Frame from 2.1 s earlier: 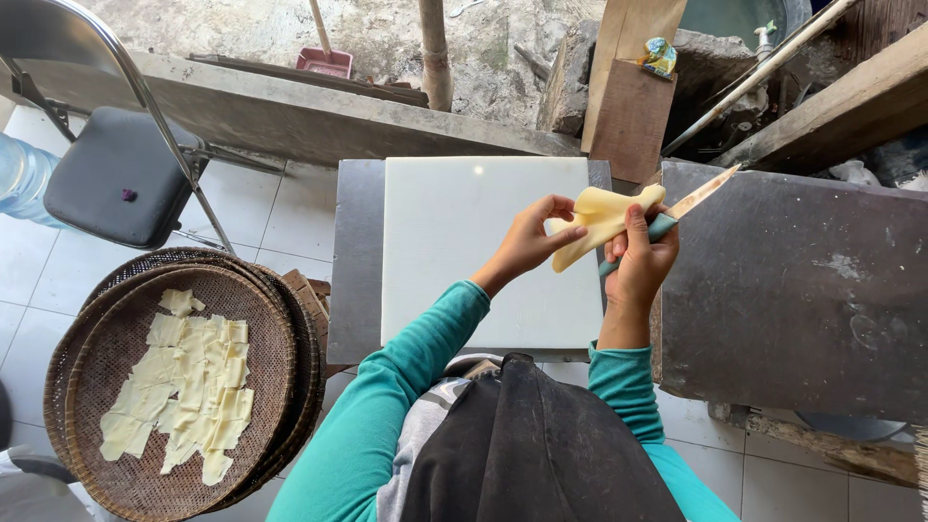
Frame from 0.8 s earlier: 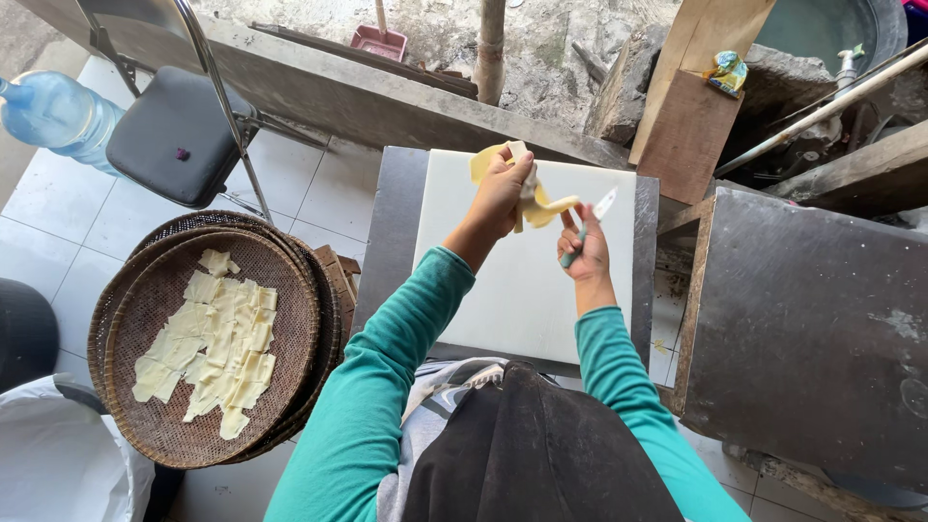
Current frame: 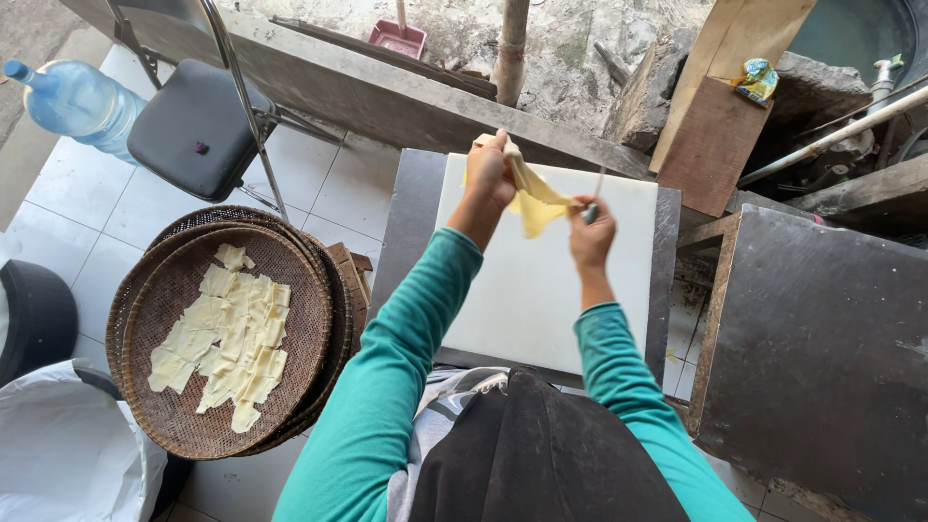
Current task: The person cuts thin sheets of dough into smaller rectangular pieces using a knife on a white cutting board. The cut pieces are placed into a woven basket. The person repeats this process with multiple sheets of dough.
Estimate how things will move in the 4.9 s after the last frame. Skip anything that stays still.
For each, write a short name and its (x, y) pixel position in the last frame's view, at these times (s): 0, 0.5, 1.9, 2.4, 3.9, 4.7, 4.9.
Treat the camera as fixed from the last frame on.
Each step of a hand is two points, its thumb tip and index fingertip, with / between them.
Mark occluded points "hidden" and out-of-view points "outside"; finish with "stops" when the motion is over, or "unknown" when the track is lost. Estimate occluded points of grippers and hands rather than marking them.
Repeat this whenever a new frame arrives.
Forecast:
knife with teal handle: (594, 206) (569, 294) (599, 257) (553, 274) (565, 242) (679, 291) (589, 266)
squarish dough sheet: (531, 194) (535, 246) (533, 257) stops
left hand: (503, 128)/(500, 133) (481, 247)/(472, 231) (475, 265)/(477, 206) (465, 275)/(471, 216) (544, 245)/(547, 217) (527, 269)/(523, 237) (572, 257)/(579, 227)
right hand: (568, 199)/(573, 199) (573, 299)/(569, 288) (612, 262)/(585, 248) (574, 277)/(546, 265) (552, 266)/(566, 242) (672, 322)/(689, 298) (589, 281)/(597, 261)

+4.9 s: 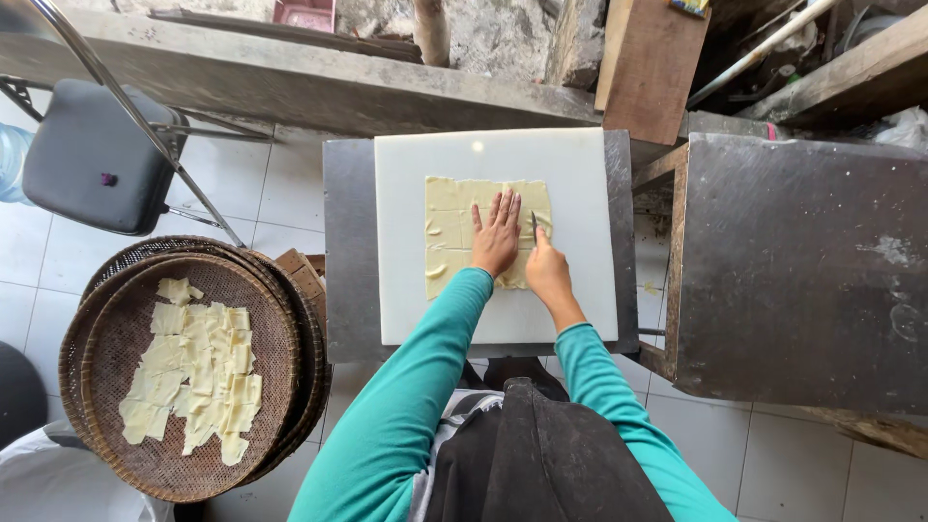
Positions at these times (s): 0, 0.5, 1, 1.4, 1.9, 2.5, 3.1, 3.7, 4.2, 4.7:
knife with teal handle: (536, 232) (534, 224) (647, 286) (718, 338) stops
white cutting board: (496, 235) (496, 235) (496, 235) (491, 230) (492, 234) (519, 253) (282, 354) (392, 303) (474, 268) (462, 255)
squarish dough sheet: (487, 236) (487, 236) (487, 236) (487, 236) (487, 236) (494, 247) (271, 358) hidden hidden hidden
left hand: (516, 227)/(516, 197) (525, 225)/(525, 196) (498, 230)/(487, 201) (418, 304)/(391, 301) (428, 304)/(406, 297) (381, 322)/(378, 330) (258, 507)/(273, 501) (299, 441)/(309, 434) (359, 349)/(356, 343) (535, 292)/(532, 278)
right hand: (536, 250)/(541, 227) (533, 249)/(542, 224) (629, 310)/(649, 282) (664, 305)/(676, 289) (587, 290)/(605, 293) (602, 298)/(620, 317) (324, 266)/(344, 262) (510, 280)/(518, 283) (576, 328)/(591, 319) outside

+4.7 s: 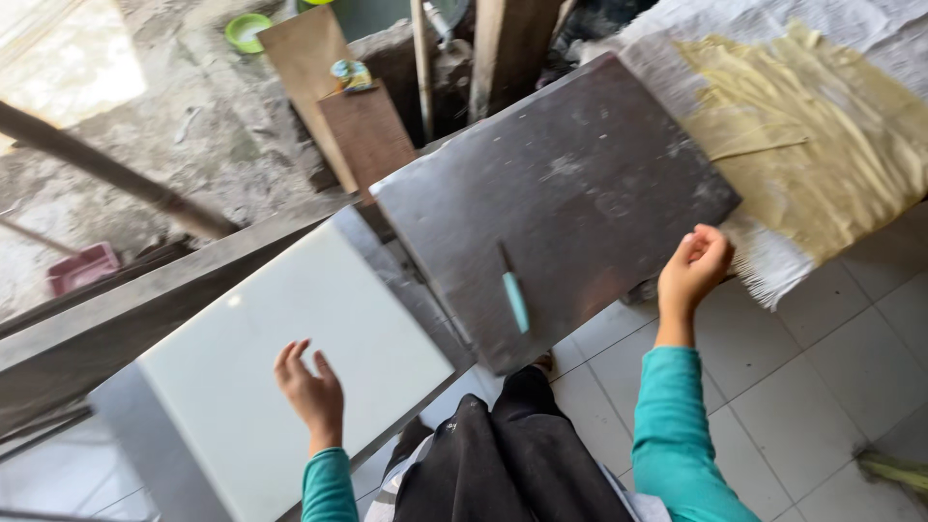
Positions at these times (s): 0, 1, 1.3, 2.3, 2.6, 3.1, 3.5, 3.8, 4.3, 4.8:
knife with teal handle: (512, 287) (512, 287) (512, 287) (512, 287) (512, 287) (512, 287) (512, 287) (512, 287) (412, 271) (299, 353)
long tapered dough sheet: (754, 181) (723, 157) (832, 112) (742, 201) (339, 497) outside (138, 430) (73, 425) stops
left hand: (318, 354)/(306, 345) (603, 210)/(603, 197) (787, 194)/(781, 123) (571, 306)/(589, 282) (298, 454)/(286, 440) (139, 489)/(118, 477) (200, 464)/(169, 438) (234, 407)/(193, 401) (214, 394)/(183, 374) (258, 339)/(254, 315)
right hand: (687, 237)/(696, 229) (730, 144)/(729, 138) (835, 113)/(832, 111) (727, 140)/(706, 121) (484, 202)/(448, 180) (310, 233)/(265, 226) (369, 259)/(342, 270) (381, 280)/(380, 263) (421, 290)/(424, 275) (324, 372)/(311, 345)

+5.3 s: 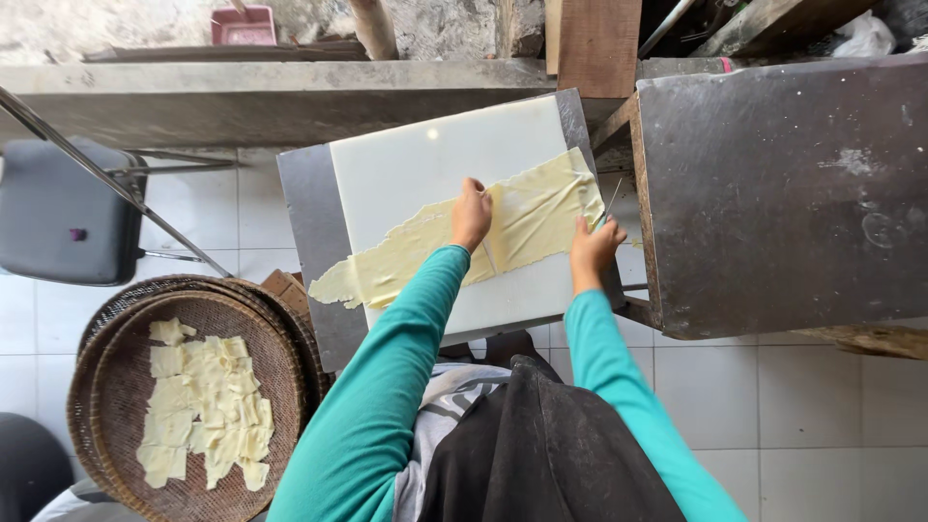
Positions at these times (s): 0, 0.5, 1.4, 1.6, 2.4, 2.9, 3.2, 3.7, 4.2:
knife with teal handle: (606, 215) (700, 202) (484, 214) (537, 199) (461, 286) (475, 303) (482, 249) (523, 231) (505, 216)
long tapered dough sheet: (413, 258) (413, 258) (406, 257) (454, 241) (495, 233) stops
dough piece with slanted edge: (547, 210) (608, 191) (727, 228) stops
left hand: (490, 198)/(479, 190) (549, 186)/(546, 176) (339, 280)/(314, 272) (365, 265)/(341, 250) (420, 256)/(408, 228) (449, 253)/(437, 221) (464, 261)/(445, 219) (465, 261)/(448, 217) (489, 245)/(475, 213)
right hand: (578, 220)/(606, 221) (689, 192)/(695, 195) (479, 226)/(493, 218) (526, 213)/(542, 204) (471, 298)/(466, 272) (488, 312)/(481, 285) (510, 258)/(479, 246) (553, 231)/(519, 230) (519, 233)/(512, 203)

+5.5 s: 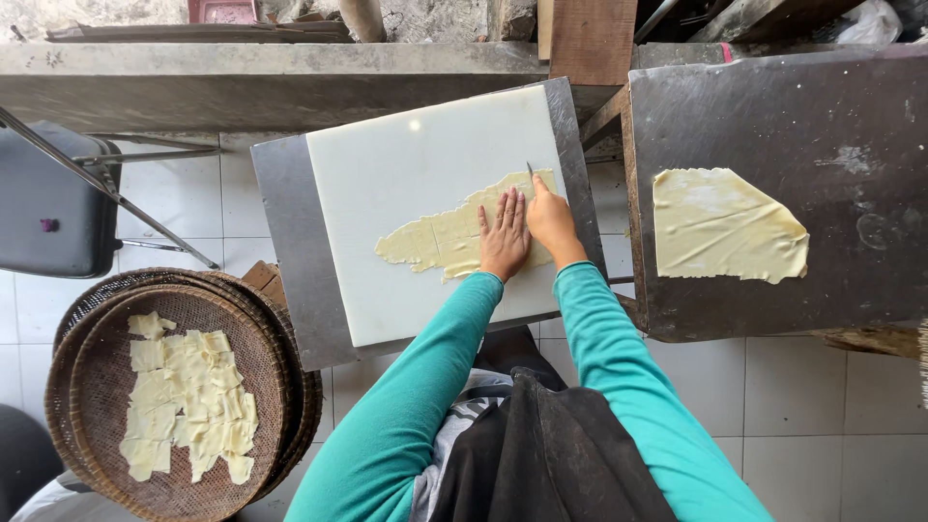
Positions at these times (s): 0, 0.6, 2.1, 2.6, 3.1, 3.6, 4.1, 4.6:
knife with teal handle: (534, 177) (597, 264) (418, 268) (592, 262) (654, 209) (544, 227) (570, 143) (531, 223)
white cutting board: (441, 215) (441, 215) (321, 368) (445, 220) (449, 206) stops
dough piece with slanted edge: (725, 226) (725, 226) (725, 226) (725, 226) (711, 225) (471, 245) (459, 173) (450, 222)
left hand: (529, 227)/(521, 192) (414, 241)/(380, 232) outside/(303, 513) (331, 306)/(336, 306) (416, 280)/(406, 264) (435, 256)/(422, 247) (409, 170)/(402, 156) (403, 256)/(371, 234)
right hand: (537, 205)/(539, 180) (584, 265)/(593, 256) (422, 293)/(432, 296) (591, 265)/(602, 257) (642, 219)/(653, 218) (514, 238)/(541, 234) (540, 162)/(547, 162) (519, 232)/(527, 215)

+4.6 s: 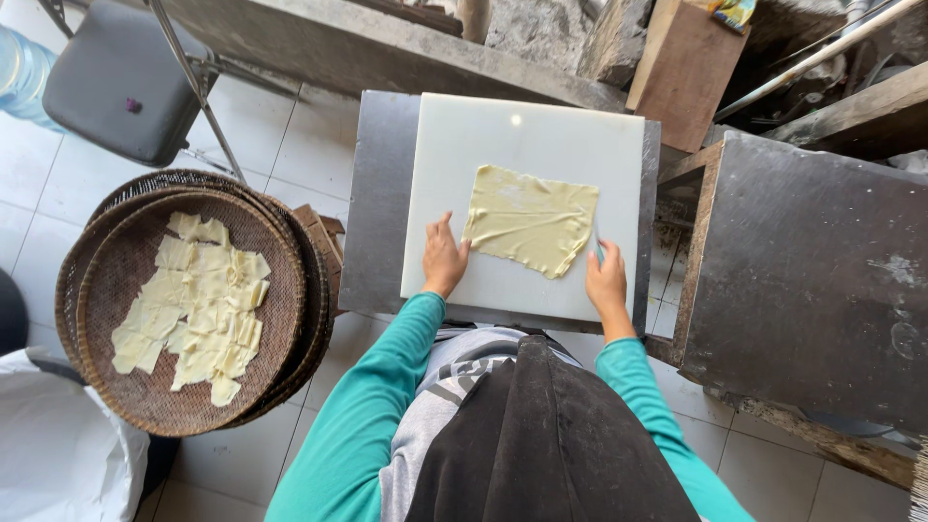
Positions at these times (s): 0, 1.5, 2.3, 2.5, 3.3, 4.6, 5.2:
knife with teal handle: (599, 248) (617, 282) (550, 243) (549, 198) (562, 272) hidden hidden
white cutting board: (522, 206) (522, 206) (522, 206) (522, 206) (522, 206) (497, 257) (260, 325)
dough piece with slanted edge: (531, 219) (531, 219) (531, 219) (531, 219) (531, 219) (502, 272) (213, 342)
left hand: (471, 242)/(450, 213) (465, 239)/(475, 186) (517, 224)/(517, 190) (529, 227)/(533, 195) (557, 236)/(562, 206) (384, 304)/(377, 315) (208, 463)/(222, 471)
right hand: (585, 253)/(597, 240) (622, 289)/(603, 264) (542, 268)/(551, 245) (544, 222)/(556, 202) (549, 295)/(567, 269) (585, 285)/(594, 295) (290, 234)/(303, 233)

